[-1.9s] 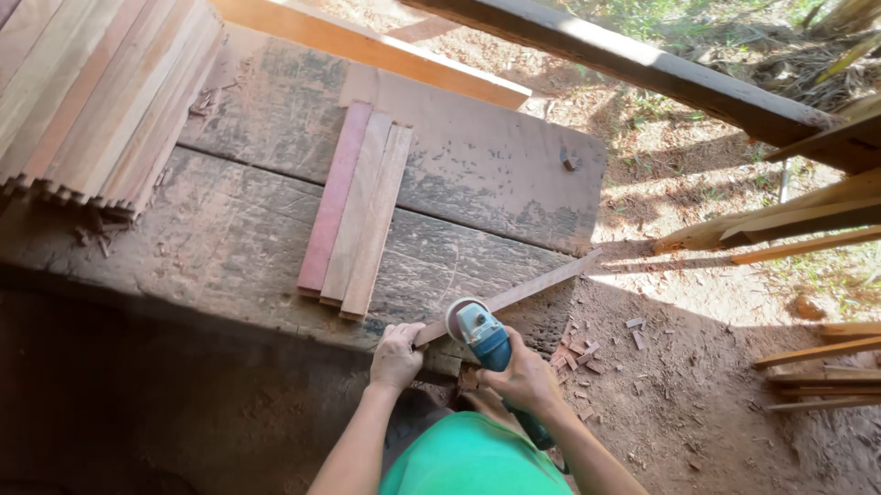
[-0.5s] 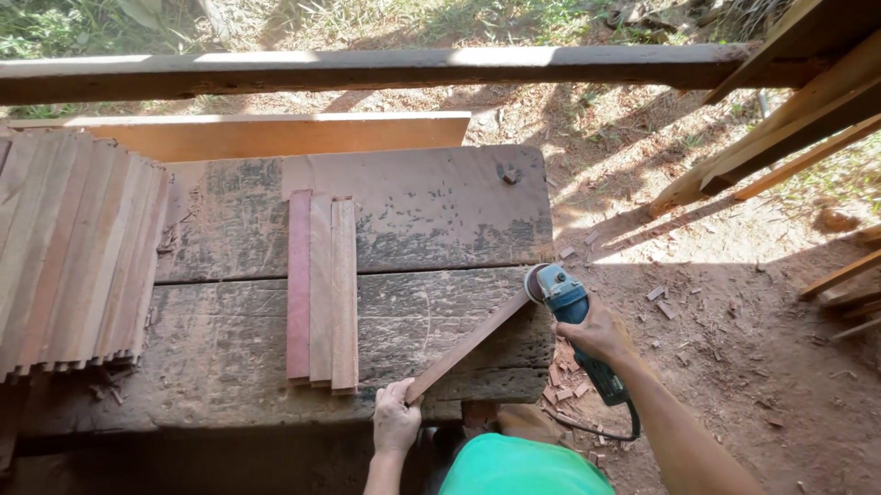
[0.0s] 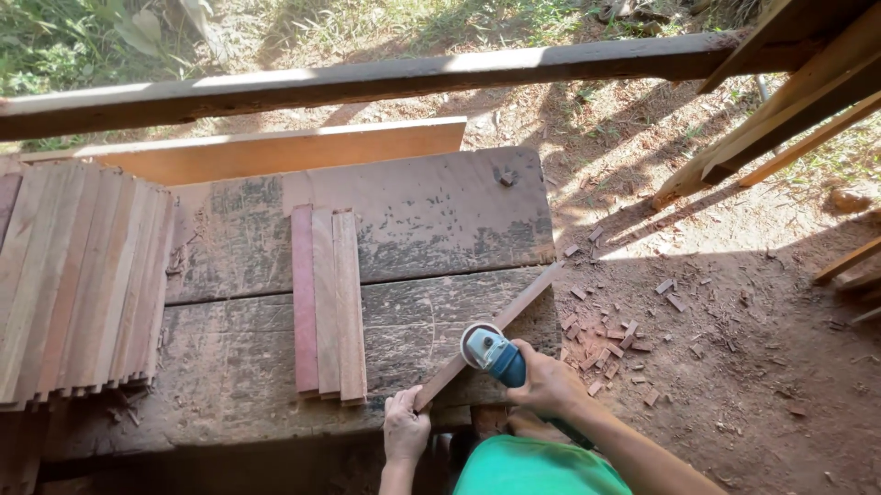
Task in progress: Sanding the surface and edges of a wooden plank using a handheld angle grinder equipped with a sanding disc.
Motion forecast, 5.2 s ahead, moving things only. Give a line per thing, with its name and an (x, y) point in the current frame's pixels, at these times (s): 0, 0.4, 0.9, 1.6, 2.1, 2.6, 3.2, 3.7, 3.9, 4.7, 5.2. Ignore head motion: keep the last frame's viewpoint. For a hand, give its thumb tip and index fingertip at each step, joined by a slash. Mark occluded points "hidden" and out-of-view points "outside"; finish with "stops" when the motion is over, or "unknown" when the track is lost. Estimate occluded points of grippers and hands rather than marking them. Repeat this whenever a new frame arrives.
blue angle grinder with sanding disc: (515, 371) (573, 324) (624, 289) (605, 305) (603, 305) (614, 302) (568, 338) (528, 372) (500, 393) (532, 363) (478, 397)
left hand: (423, 407)/(422, 387) (425, 405)/(421, 387) (425, 404)/(419, 385) (425, 405)/(424, 387) (428, 404)/(424, 387) (430, 406)/(427, 387) (432, 403)/(427, 391) (423, 407)/(423, 406) (418, 410)/(422, 407) (426, 411)/(415, 401) (429, 399)/(417, 390)
right hand: (518, 391)/(512, 344) (564, 337)/(577, 298) (602, 284)/(628, 271) (585, 312)/(608, 280) (582, 311)/(607, 281) (593, 310)/(616, 282) (534, 353)/(558, 319) (500, 396)/(518, 349) (471, 420)/(486, 366) (499, 384)/(525, 351) (451, 423)/(474, 368)

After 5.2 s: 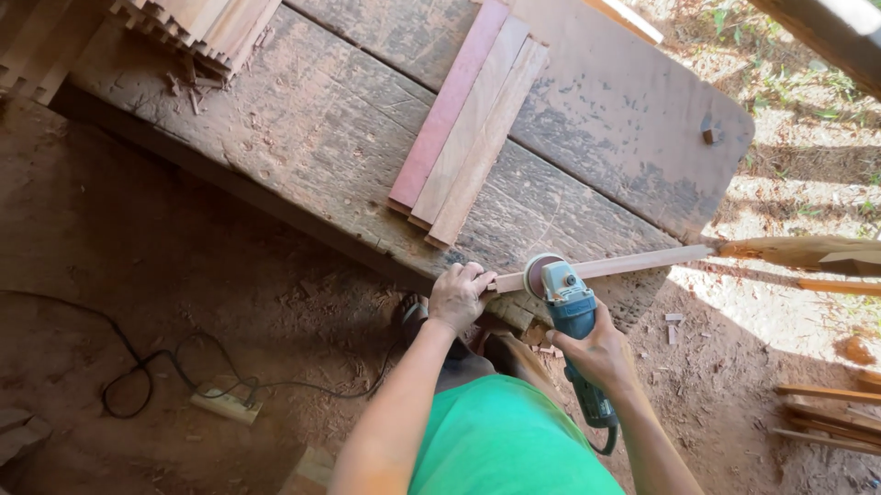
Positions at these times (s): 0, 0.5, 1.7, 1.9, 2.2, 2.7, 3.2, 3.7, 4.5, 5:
blue angle grinder with sanding disc: (577, 331) (540, 335) (551, 343) (574, 341) (617, 337) (699, 336) (601, 331) (700, 332) (747, 379) (726, 374)
narrow wooden plank: (596, 269) (589, 266) (603, 271) (605, 272) (606, 275) (605, 275) (610, 275) (602, 278) (609, 264) (618, 274)
left hand: (495, 293)/(491, 279) (492, 290)/(490, 278) (498, 295)/(497, 280) (499, 295)/(497, 281) (498, 297)/(499, 280) (514, 308)/(501, 265) (509, 295)/(520, 276) (510, 296)/(518, 275) (537, 300)/(537, 257) (546, 287)/(540, 273)
right hand: (541, 336)/(579, 302) (504, 344)/(540, 301) (523, 351)/(555, 310) (545, 346)/(577, 310) (583, 334)/(617, 308) (666, 326)/(689, 320) (590, 348)/(612, 307) (684, 333)/(710, 321) (731, 363)/(745, 363) (708, 364)/(729, 361)

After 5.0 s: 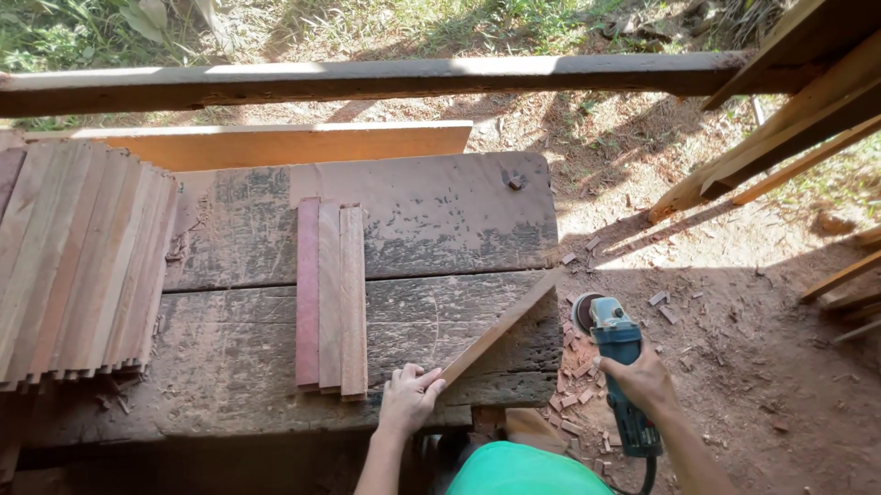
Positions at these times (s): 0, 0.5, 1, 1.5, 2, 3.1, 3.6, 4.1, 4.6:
blue angle grinder with sanding disc: (624, 362) (613, 321) (601, 320) (558, 346) (514, 383) (549, 370) (619, 310) (599, 334) (570, 356)
narrow wooden plank: (496, 333) (490, 338) (488, 342) (485, 342) (479, 347) (480, 347) stops
left hand: (442, 384)/(438, 373) (427, 412)/(419, 396) (424, 416)/(419, 396) (427, 414)/(418, 400) (423, 417)/(415, 405) stops
right hand: (600, 365)/(624, 346) (585, 326)/(610, 301) (579, 329)/(597, 302) (527, 359)/(550, 330) (483, 401)/(505, 356) (531, 385)/(546, 339) (593, 312)/(626, 282) (575, 342)/(598, 306) (554, 370)/(570, 326)

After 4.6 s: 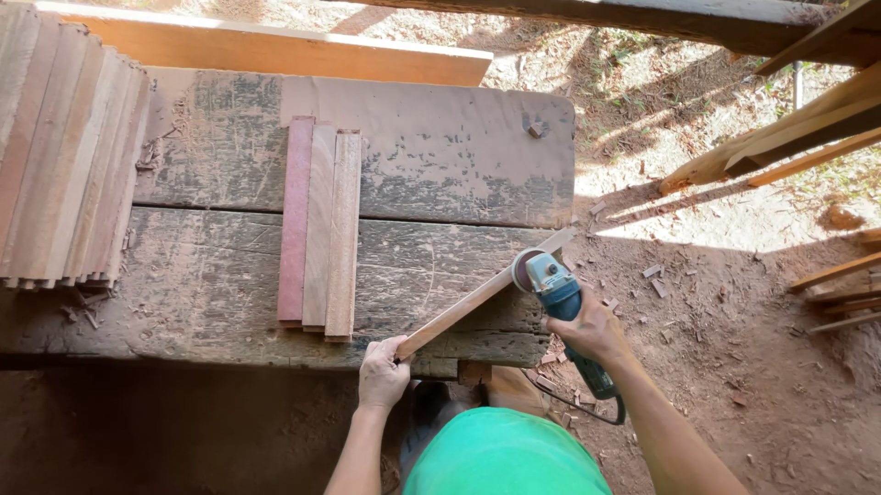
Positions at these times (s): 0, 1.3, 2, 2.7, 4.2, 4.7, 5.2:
blue angle grinder with sanding disc: (567, 313) (575, 297) (615, 296) (526, 322) (522, 339) (484, 353) (450, 371)
narrow wooden plank: (483, 294) (476, 298) (504, 280) (495, 276) (487, 276) (485, 275) (478, 277)
left hand: (406, 358)/(407, 339) (407, 358)/(405, 340) (432, 342)/(426, 320) (422, 343)/(413, 325) (419, 345)/(410, 326) (417, 344)/(408, 326) (412, 342)/(405, 326)
right hand: (549, 325)/(571, 284) (561, 303)/(584, 272) (590, 303)/(613, 270) (493, 332)/(523, 296) (488, 348)/(524, 318) (446, 362)/(482, 324) (422, 383)/(452, 335)

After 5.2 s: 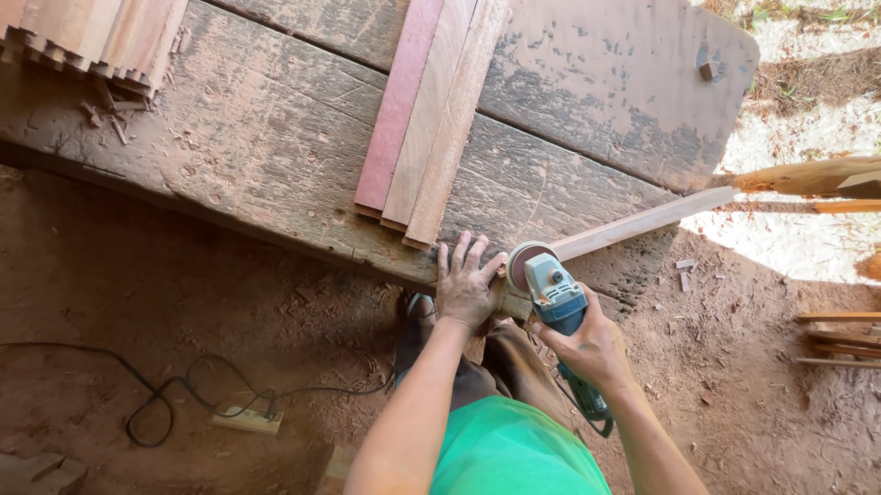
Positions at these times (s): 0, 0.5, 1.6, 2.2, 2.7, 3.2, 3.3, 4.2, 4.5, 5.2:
blue angle grinder with sanding disc: (564, 325) (597, 322) (686, 308) (665, 305) (606, 313) (569, 320) (566, 323) (570, 327) (584, 325) (672, 304)
right hand: (533, 327)/(570, 286) (559, 319)/(600, 287) (643, 301)/(676, 288) (626, 295)/(657, 281) (570, 313)/(605, 275) (541, 326)/(571, 280) (535, 331)/(565, 283) (539, 331)/(570, 285) (554, 329)/(585, 287) (641, 295)/(667, 276)

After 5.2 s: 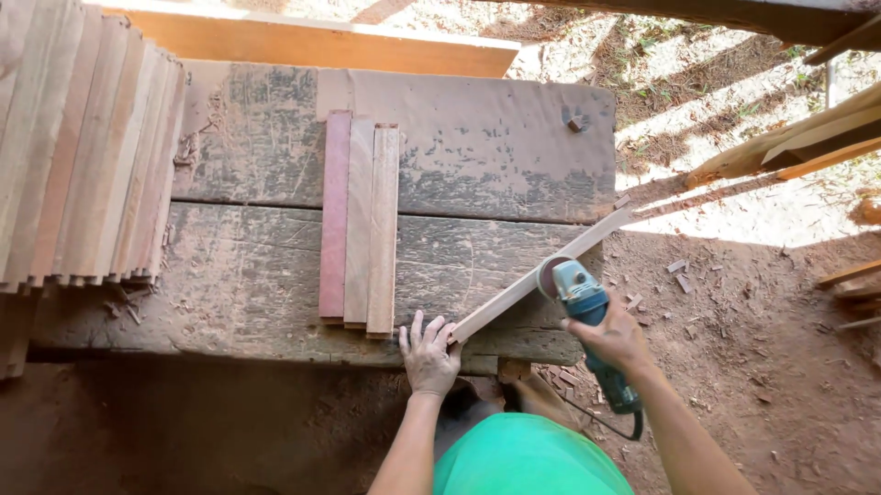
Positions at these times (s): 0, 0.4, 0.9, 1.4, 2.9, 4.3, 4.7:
blue angle grinder with sanding disc: (593, 325) (628, 307) (581, 321) (597, 321) (669, 319) (522, 352) (521, 349)
narrow wooden plank: (540, 275) (550, 272) (553, 264) (551, 268) (537, 284) (517, 288) (521, 288)
left hand: (463, 342)/(454, 327) (492, 339)/(478, 304) (483, 324)/(483, 309) (484, 330)/(481, 312) (470, 349)/(451, 322) (446, 360)/(435, 333) (444, 361)/(434, 332)
right hand: (558, 326)/(585, 300) (588, 301)/(615, 280) (556, 325)/(578, 291) (572, 324)/(591, 289) (643, 317)/(668, 294) (494, 365)/(509, 318) (494, 363)/(508, 319)

